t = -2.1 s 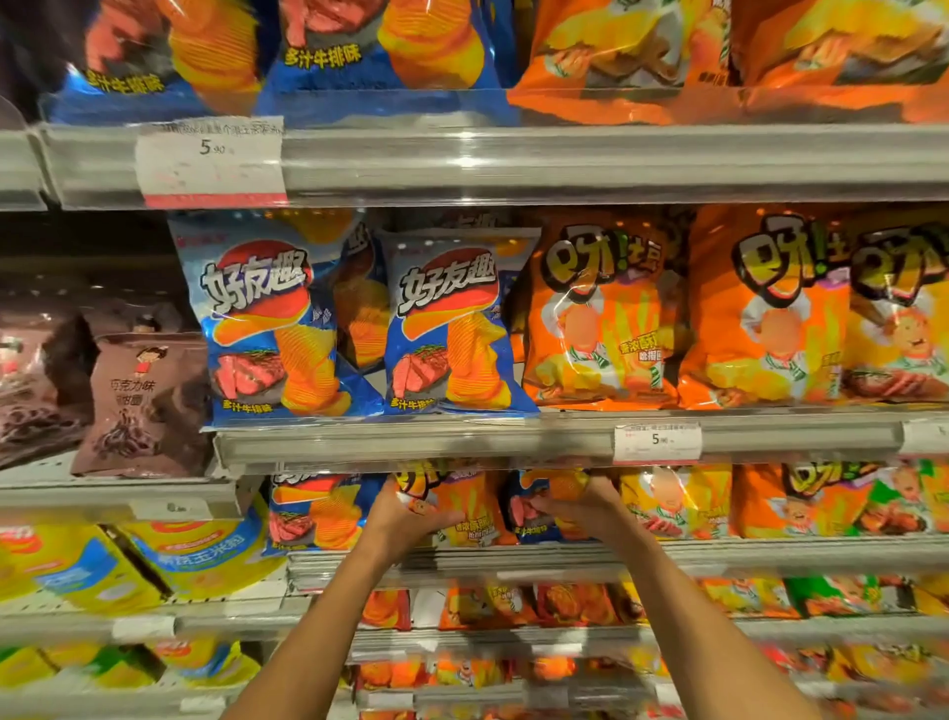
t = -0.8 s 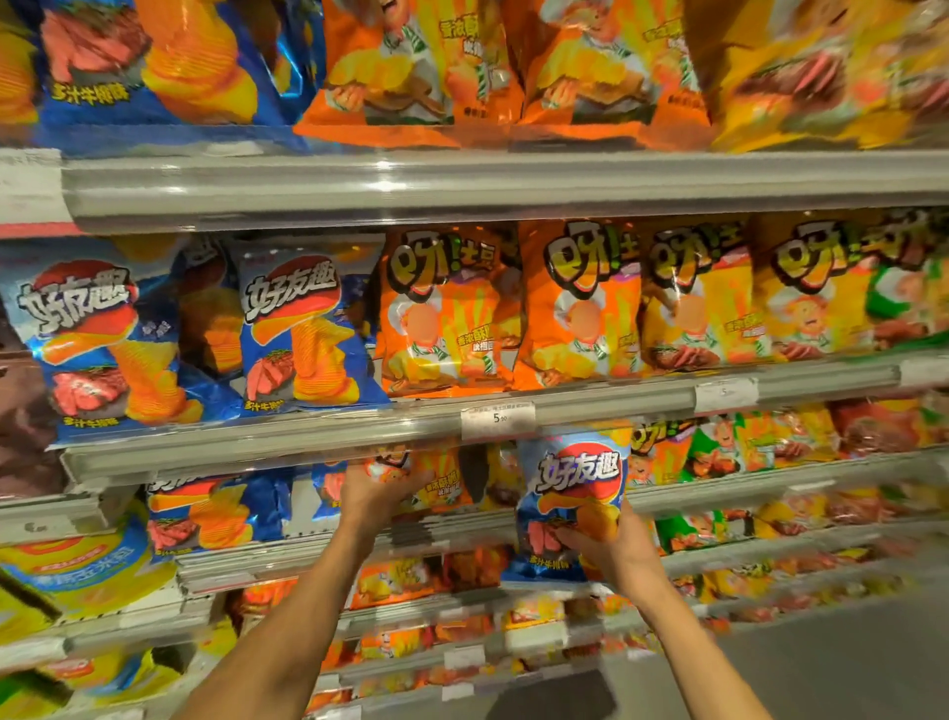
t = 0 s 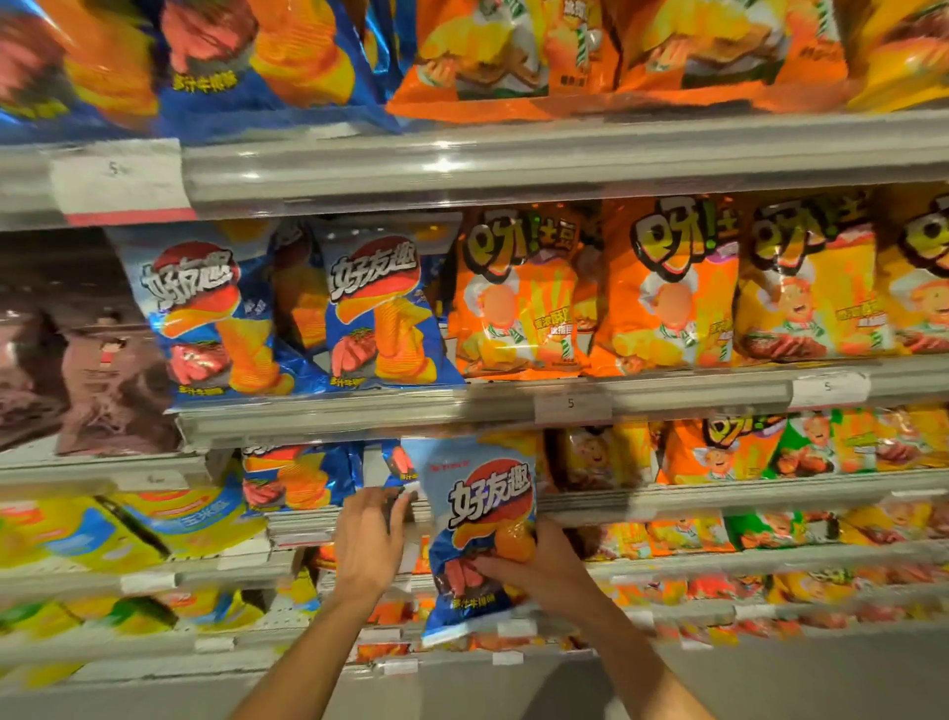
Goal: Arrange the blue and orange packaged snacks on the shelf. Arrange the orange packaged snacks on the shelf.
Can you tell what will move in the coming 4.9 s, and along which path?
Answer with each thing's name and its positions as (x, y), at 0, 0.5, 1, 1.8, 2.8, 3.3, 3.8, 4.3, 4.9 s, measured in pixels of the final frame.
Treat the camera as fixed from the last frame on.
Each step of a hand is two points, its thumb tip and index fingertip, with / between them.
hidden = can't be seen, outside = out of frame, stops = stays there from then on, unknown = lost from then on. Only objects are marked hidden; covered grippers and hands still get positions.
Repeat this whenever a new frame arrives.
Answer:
blue ridged chip bag: (479, 527) (379, 472) (394, 471) stops
yellow potato stick bag: (605, 456) (605, 456) (605, 456) (605, 456) (617, 457) (624, 456) (632, 455) (668, 451) (745, 440)
orange potato stick bag: (722, 448) (722, 448) (722, 448) (722, 448) (713, 449) (713, 449) (721, 446) (781, 467) (894, 505)
left hand: (405, 496)/(400, 500) (321, 544)/(324, 494) (341, 543)/(330, 494) (544, 530)/(537, 510) (630, 463)/(557, 422) (631, 453)/(586, 441) (646, 439)/(591, 451) (670, 449)/(639, 447) (762, 451)/(706, 430)
right hand: (476, 570)/(487, 529) (371, 466)/(395, 451) (383, 481)/(422, 446) (629, 514)/(631, 506) (716, 459)/(730, 414) (724, 436)/(742, 403) (741, 426)/(750, 396) (793, 457)/(807, 434) (903, 531)/(903, 495)

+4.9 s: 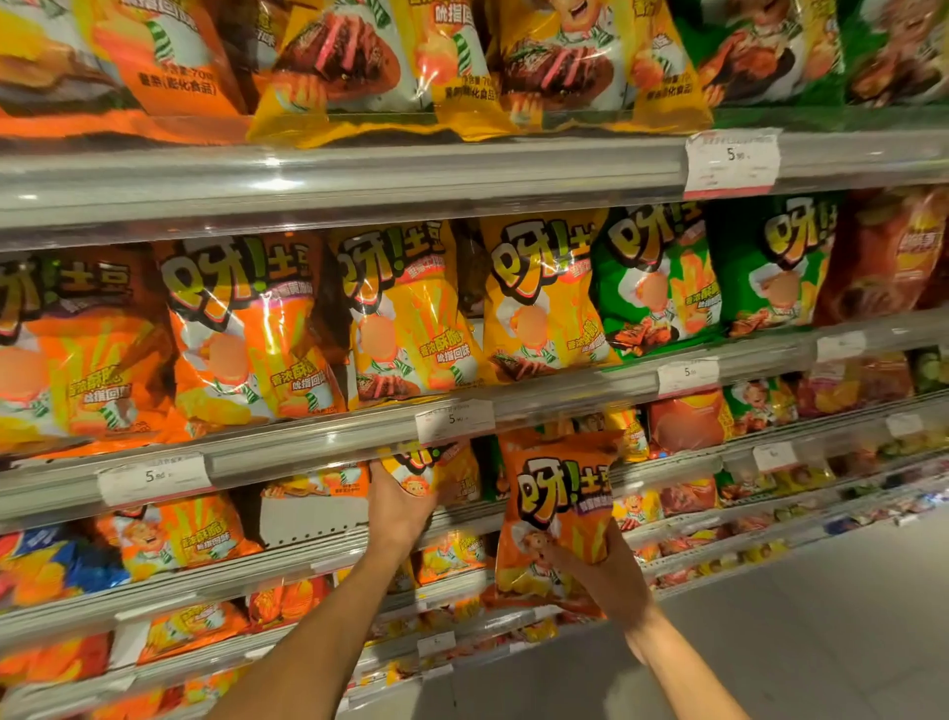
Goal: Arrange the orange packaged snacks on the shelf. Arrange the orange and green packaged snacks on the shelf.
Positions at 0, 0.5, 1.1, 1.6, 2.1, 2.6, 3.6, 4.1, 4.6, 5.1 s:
orange potato stick bag: (558, 517) (441, 552) (292, 545) (303, 507) (311, 506) stops
green potato stick bag: (533, 456) (533, 456) (533, 456) (533, 456) (533, 456) (533, 456) (529, 457) (535, 456) (603, 439) (596, 439)
yellow potato stick bag: (623, 435) (623, 435) (623, 435) (623, 435) (623, 435) (623, 435) (602, 440) (622, 435) (722, 441) (697, 462)
left hand: (449, 479)/(405, 461) (378, 530)/(361, 502) (240, 630)/(232, 545) (233, 618)/(229, 543) (262, 594)/(237, 550) (496, 521)/(483, 504) (537, 459)/(515, 444) (541, 447)/(515, 443) (614, 437)/(563, 418) (623, 451)/(592, 440)
right hand: (538, 550)/(565, 506) (434, 607)/(464, 543) (262, 552)/(311, 504) (281, 500)/(332, 462) (321, 534)/(368, 478) (575, 479)/(579, 468) (596, 430)/(607, 404) (621, 428)/(646, 404) (724, 467)/(740, 434) (705, 493)/(710, 456)

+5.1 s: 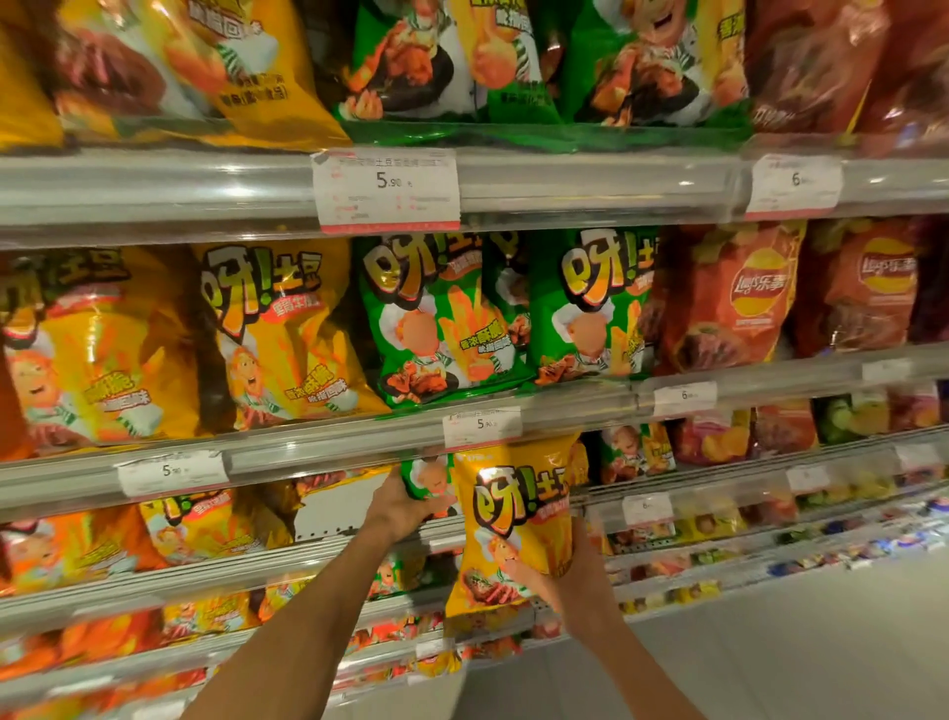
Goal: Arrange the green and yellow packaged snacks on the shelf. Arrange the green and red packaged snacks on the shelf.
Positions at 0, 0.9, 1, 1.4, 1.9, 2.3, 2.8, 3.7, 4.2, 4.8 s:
yellow potato stick bag: (513, 523) (318, 505) (329, 504) (335, 501) stops
red Lay's chip bag: (549, 466) (549, 466) (549, 466) (549, 466) (549, 466) (549, 466) (547, 466) (549, 465) (636, 448) (641, 450)
green potato stick bag: (636, 451) (636, 451) (636, 451) (636, 451) (636, 451) (636, 451) (628, 454) (653, 454) (753, 462) (735, 476)
left hand: (453, 500)/(431, 482) (284, 618)/(281, 534) (283, 618)/(280, 534) (292, 596)/(285, 528) (391, 577)/(383, 551) (542, 490)/(514, 470) (564, 463)/(512, 446) (561, 460)/(523, 446) (641, 449)/(621, 432) (620, 475)/(601, 466)
right hand: (499, 564)/(534, 515) (296, 501)/(361, 449) (307, 502)/(373, 453) (318, 515)/(369, 493) (457, 533)/(462, 512) (640, 477)/(654, 467) (621, 454)/(631, 423) (643, 450)/(660, 413) (733, 487)/(751, 453) (725, 507)/(727, 460)

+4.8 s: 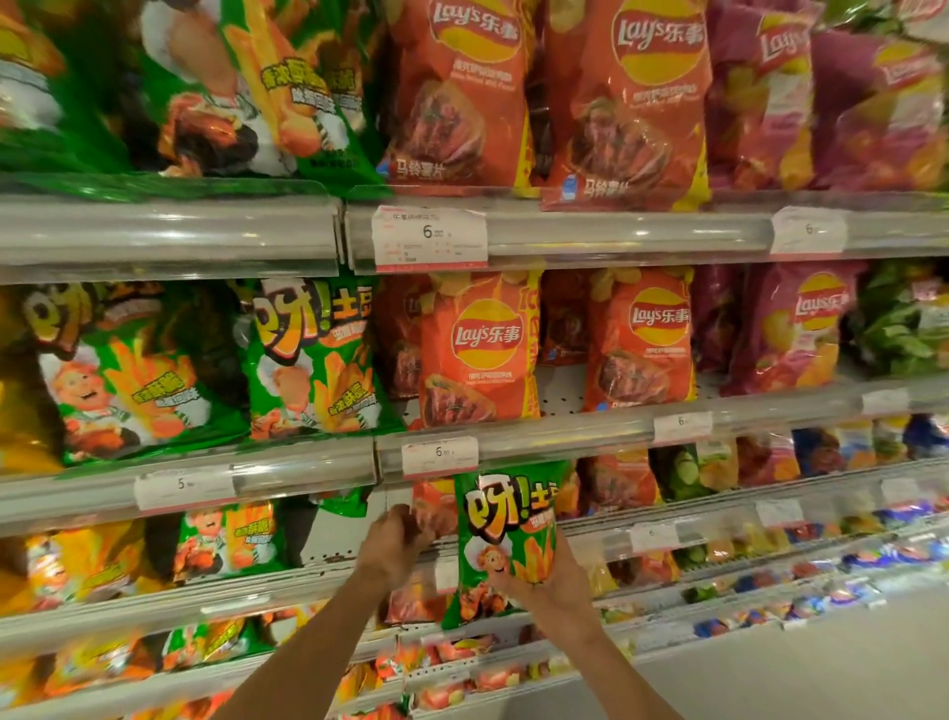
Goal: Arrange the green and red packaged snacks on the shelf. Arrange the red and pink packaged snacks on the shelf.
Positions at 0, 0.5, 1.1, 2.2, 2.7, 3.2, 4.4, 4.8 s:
green potato stick bag: (507, 540) (359, 534) (335, 526) stops
pink Lay's chip bag: (545, 493) (545, 493) (545, 493) (545, 493) (542, 492) (548, 490) (602, 478) (632, 477)
red Lay's chip bag: (621, 481) (621, 481) (621, 481) (621, 481) (621, 480) (609, 483) (719, 474) (762, 478)
left hand: (428, 533)/(415, 523) (254, 628)/(282, 556) (262, 635)/(281, 555) (514, 558)/(493, 534) (557, 488)/(510, 470) (568, 491)/(540, 479) (615, 470)/(577, 469) (650, 481)/(609, 472)
right hand: (487, 577)/(519, 521) (335, 558)/(381, 494) (311, 525)/(373, 483) (600, 524)/(600, 519) (615, 480)/(637, 458) (599, 481)/(607, 463) (705, 480)/(724, 459) (749, 491)/(761, 464)

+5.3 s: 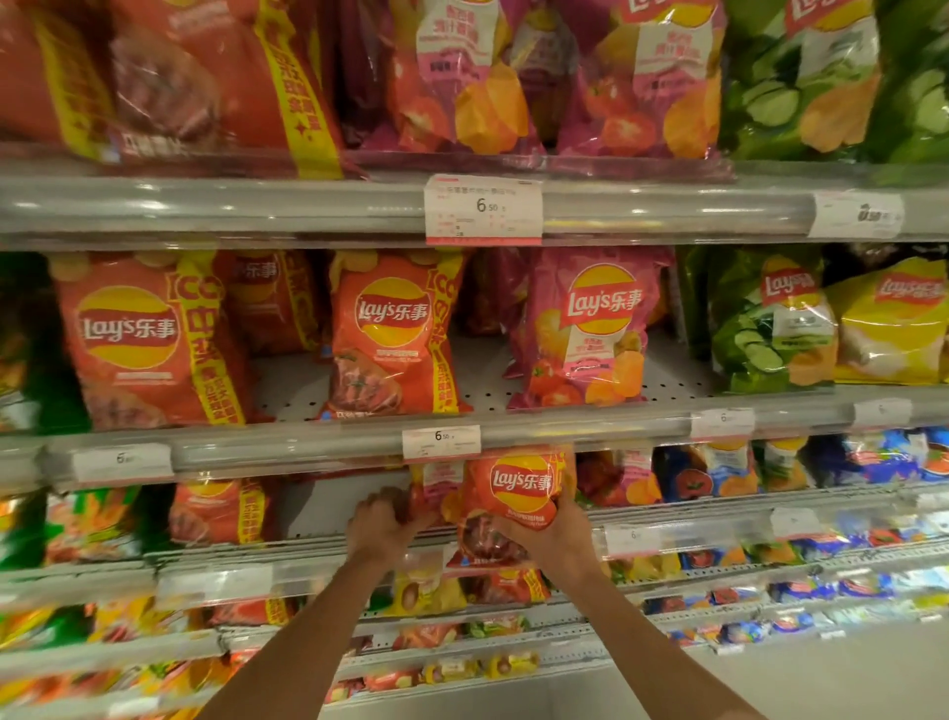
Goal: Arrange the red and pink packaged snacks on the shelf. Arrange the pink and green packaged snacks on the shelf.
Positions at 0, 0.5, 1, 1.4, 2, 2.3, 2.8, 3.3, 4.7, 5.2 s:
red Lay's chip bag: (512, 505) (341, 503) stops
green cucumber Lay's bag: (536, 483) (536, 483) (536, 483) (536, 483) (536, 483) (536, 483) (549, 479) (544, 481) (544, 479) (632, 472)
pink Lay's chip bag: (618, 477) (618, 477) (618, 477) (618, 477) (618, 477) (618, 477) (619, 477) (607, 477) (648, 492) (749, 495)
left hand: (440, 506)/(413, 504) (275, 620)/(260, 578) (271, 584)/(265, 531) (284, 575)/(270, 530) (458, 538)/(452, 523) (542, 507)/(504, 486) (562, 490)/(548, 480) (559, 478)/(534, 473) (561, 475)/(521, 479) (645, 466)/(601, 459)
right hand: (491, 520)/(531, 478) (321, 504)/(365, 473) (302, 502)/(350, 481) (314, 523)/(367, 489) (538, 515)/(544, 507) (646, 503)/(665, 489) (613, 483)/(638, 459) (596, 479)/(615, 455) (638, 494)/(660, 463) (739, 522)/(757, 493)

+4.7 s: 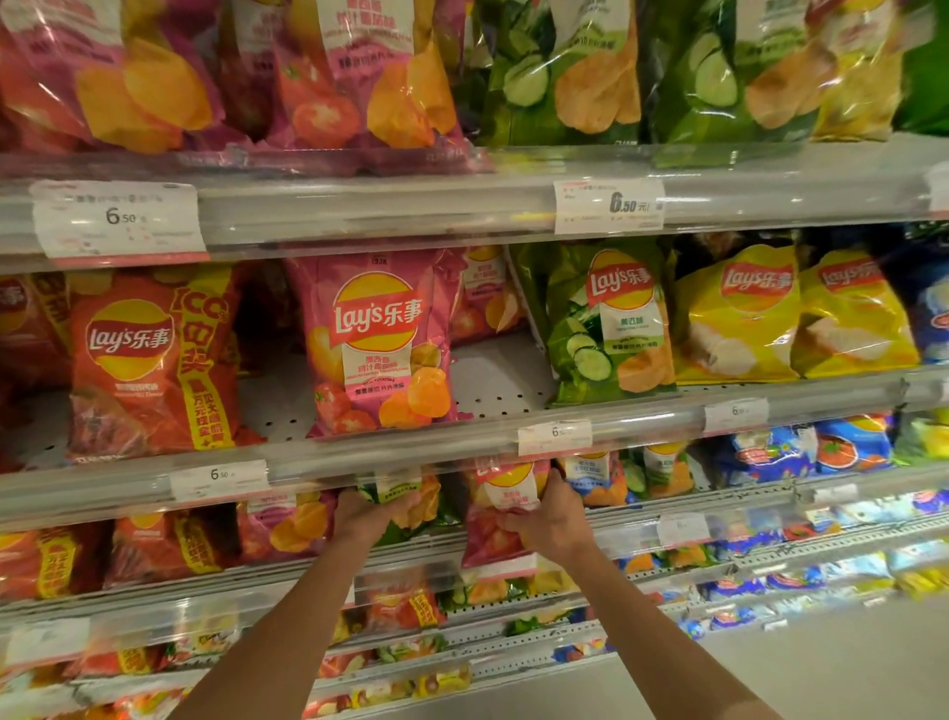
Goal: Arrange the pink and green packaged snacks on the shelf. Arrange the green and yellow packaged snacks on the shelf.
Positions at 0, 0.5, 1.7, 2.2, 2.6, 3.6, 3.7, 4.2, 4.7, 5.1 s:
green cucumber Lay's bag: (405, 502) (499, 489) (508, 492) stops
pink Lay's chip bag: (504, 512) (612, 509) (426, 521) (387, 507) (392, 507) (401, 510) stops
left hand: (420, 498)/(386, 502) (511, 482)/(471, 475) (335, 566)/(335, 532) (325, 596)/(317, 537) (328, 592)/(320, 538) (561, 524)/(550, 510) (586, 516)/(565, 499) (622, 493)/(556, 471) (612, 482)/(586, 463) (609, 468)/(562, 460)
right hand: (493, 515)/(525, 478) (598, 540)/(625, 505) (417, 547)/(438, 509) (375, 506)/(413, 500) (380, 519)/(420, 494) (648, 511)/(644, 507) (682, 507)/(681, 502) (678, 483)/(696, 456) (648, 479)/(661, 450) (640, 463)/(651, 442)

